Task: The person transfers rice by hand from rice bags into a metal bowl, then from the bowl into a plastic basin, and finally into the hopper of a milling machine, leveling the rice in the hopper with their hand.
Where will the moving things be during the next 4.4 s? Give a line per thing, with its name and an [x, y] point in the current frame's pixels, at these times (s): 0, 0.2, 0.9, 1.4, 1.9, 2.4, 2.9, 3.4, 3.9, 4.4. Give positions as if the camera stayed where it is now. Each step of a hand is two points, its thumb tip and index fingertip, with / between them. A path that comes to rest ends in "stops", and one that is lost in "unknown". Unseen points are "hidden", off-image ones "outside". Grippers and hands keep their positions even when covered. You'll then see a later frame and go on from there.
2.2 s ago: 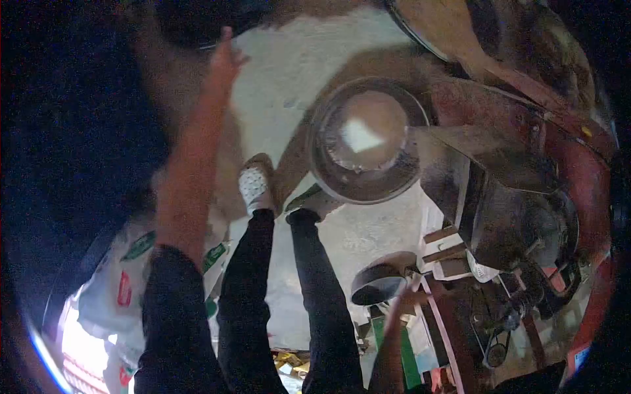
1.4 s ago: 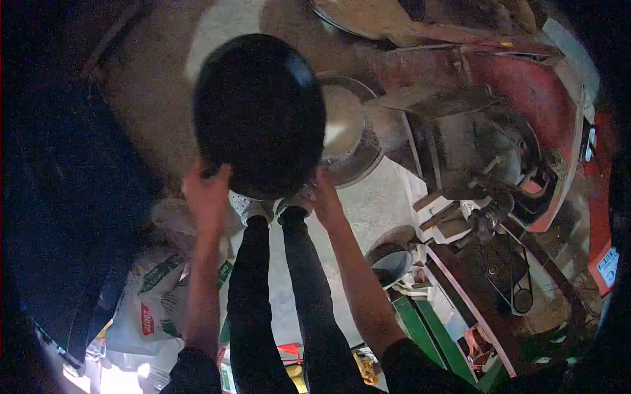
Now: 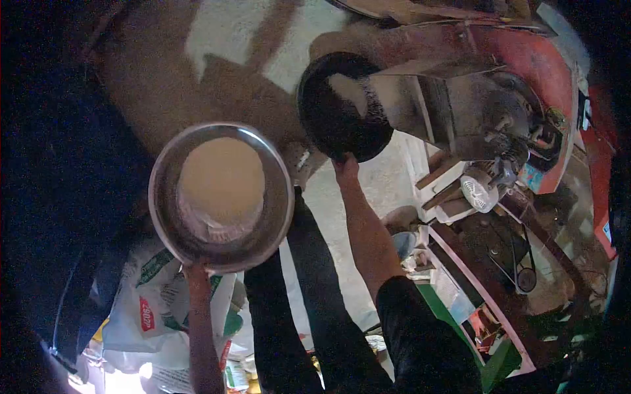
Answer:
stainless steel bowl: [221, 197] [220, 229] outside hidden hidden hidden hidden hidden hidden hidden
left hand: [203, 264]/[196, 254] [201, 306]/[195, 293] unknown
right hand: [345, 150]/[344, 148] [342, 162]/[339, 163] unknown

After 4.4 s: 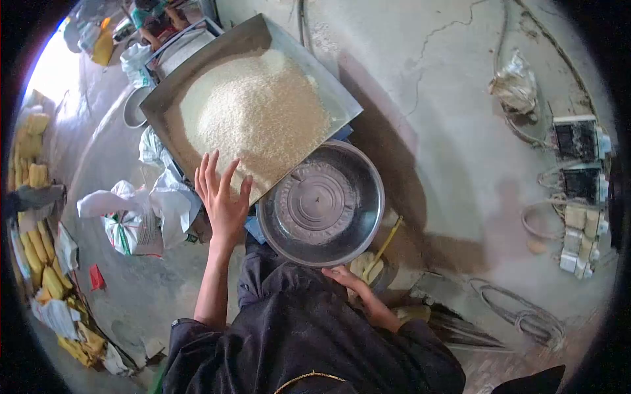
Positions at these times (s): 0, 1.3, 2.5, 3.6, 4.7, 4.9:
left hand: [245, 179]/[236, 161] [290, 142]/[287, 133] [284, 113]/[294, 109] [252, 89]/[256, 87] [232, 73]/[223, 57] [237, 61]/[235, 63]
right hand: [325, 267]/[324, 274] [340, 81]/[349, 93] stops

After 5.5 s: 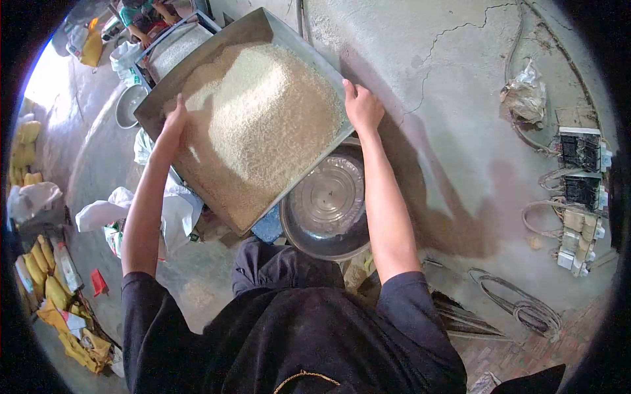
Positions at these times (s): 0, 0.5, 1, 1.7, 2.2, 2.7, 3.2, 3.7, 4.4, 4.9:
stainless steel bowl: [327, 200] [327, 200] [338, 200] [356, 218] [356, 242] [359, 247] [344, 257] [341, 278] [320, 326] [259, 330]
left hand: [189, 94]/[170, 107] [228, 103]/[214, 100] [219, 106]/[207, 114] [250, 227]/[250, 224] [243, 157]/[255, 148] [254, 208]/[260, 203] [263, 193]/[266, 193] [283, 145]/[297, 129] [282, 150]/[286, 139] [275, 263]/[264, 247]
right hand: [348, 82]/[354, 93] [347, 83]/[354, 94] [365, 138]/[362, 139] [405, 192]/[403, 186] [409, 249]/[414, 237] [407, 258]/[416, 248] [397, 266]/[406, 252] [387, 286]/[395, 273] [331, 325]/[346, 316] [247, 329]/[253, 330]

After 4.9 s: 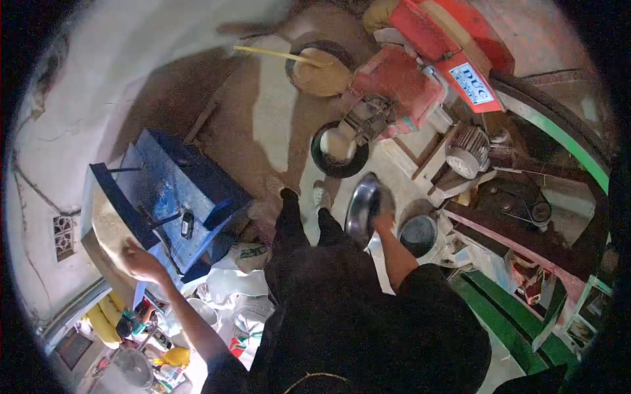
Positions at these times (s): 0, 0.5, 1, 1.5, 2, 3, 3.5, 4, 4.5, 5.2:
stainless steel bowl: [367, 210] [368, 202] [333, 155] [342, 152] [340, 145] [334, 142] stops
black plastic basin: [339, 150] [339, 150] [328, 151] [318, 152] [302, 159] [282, 191] [263, 214] [181, 179] [73, 207] [81, 288]
left hand: [126, 242]/[127, 246] [308, 218]/[304, 215] [303, 205]/[301, 202] [329, 169]/[324, 171] [292, 174]/[290, 175] [285, 240]/[284, 238] [253, 246]/[254, 241] [170, 240]/[171, 230] [117, 252]/[113, 246] [80, 254]/[76, 238]
right hand: [373, 222]/[379, 213] [395, 216]/[400, 214] [352, 182]/[351, 184] [353, 181]/[354, 178] [350, 175]/[350, 175] [322, 169]/[320, 173] [334, 193]/[332, 187] [267, 123]/[273, 99] [27, 219]/[24, 213] [81, 337]/[78, 339]

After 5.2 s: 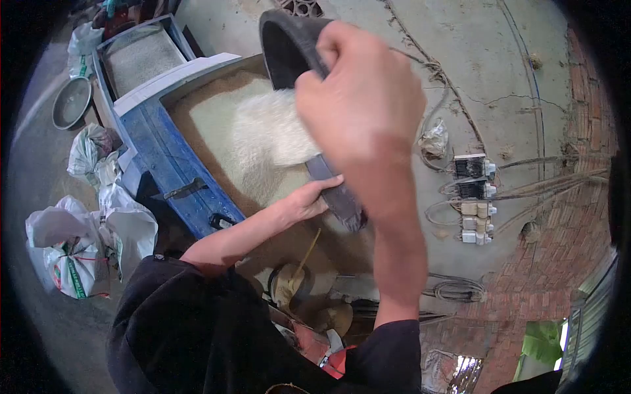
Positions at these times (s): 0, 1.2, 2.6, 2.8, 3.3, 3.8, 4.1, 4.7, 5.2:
black plastic basin: [301, 89] [320, 301] [331, 265] [331, 267] [347, 296] [352, 302] [340, 286] [319, 301] [259, 311]
left hand: [340, 178]/[347, 174] [318, 275]/[322, 261] [341, 253]/[348, 247] [342, 253]/[350, 249] [360, 283]/[361, 276] [366, 292]/[369, 287] [355, 280]/[357, 269] [324, 296]/[327, 280] [257, 303]/[265, 295]
right hand: [329, 77]/[349, 75] [311, 336]/[310, 331] [379, 377]/[374, 380] [351, 377]/[346, 382] [350, 366]/[345, 369] [371, 373]/[372, 378] [361, 372]/[361, 379] [323, 388]/[322, 388] [236, 346]/[233, 343]

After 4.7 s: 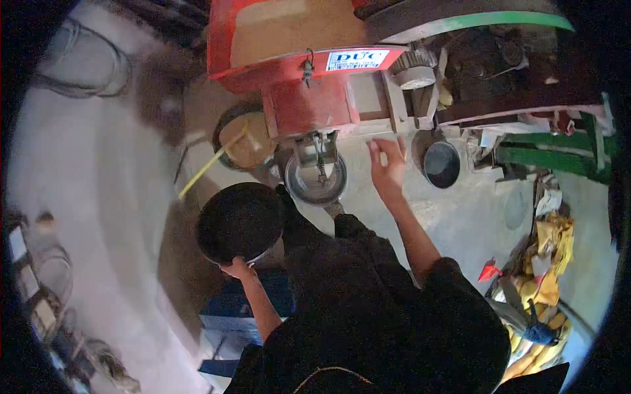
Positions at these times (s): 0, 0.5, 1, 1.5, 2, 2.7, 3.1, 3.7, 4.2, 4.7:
stainless steel bowl: [315, 178] [315, 178] [315, 178] [315, 181] [292, 227] [273, 220] [249, 215] [244, 214] [240, 210] [239, 208]
black plastic basin: [240, 225] [307, 207] [319, 184] [325, 175] [320, 173] [312, 178] stops
left hand: [235, 252]/[220, 254] [302, 221]/[287, 218] [307, 205]/[299, 200] [316, 200]/[312, 203] [277, 254]/[276, 256] [271, 249]/[270, 249] [259, 239]/[261, 238] [254, 230]/[259, 227] [253, 225]/[256, 222] [257, 224]/[258, 222]
right hand: [372, 147]/[373, 146] [363, 214]/[362, 216] [352, 199]/[354, 197] [348, 194]/[348, 188] [342, 192]/[342, 190] [315, 186]/[320, 179] [255, 143]/[255, 131] [245, 132]/[253, 124] [256, 131]/[260, 125] [245, 144]/[250, 141]

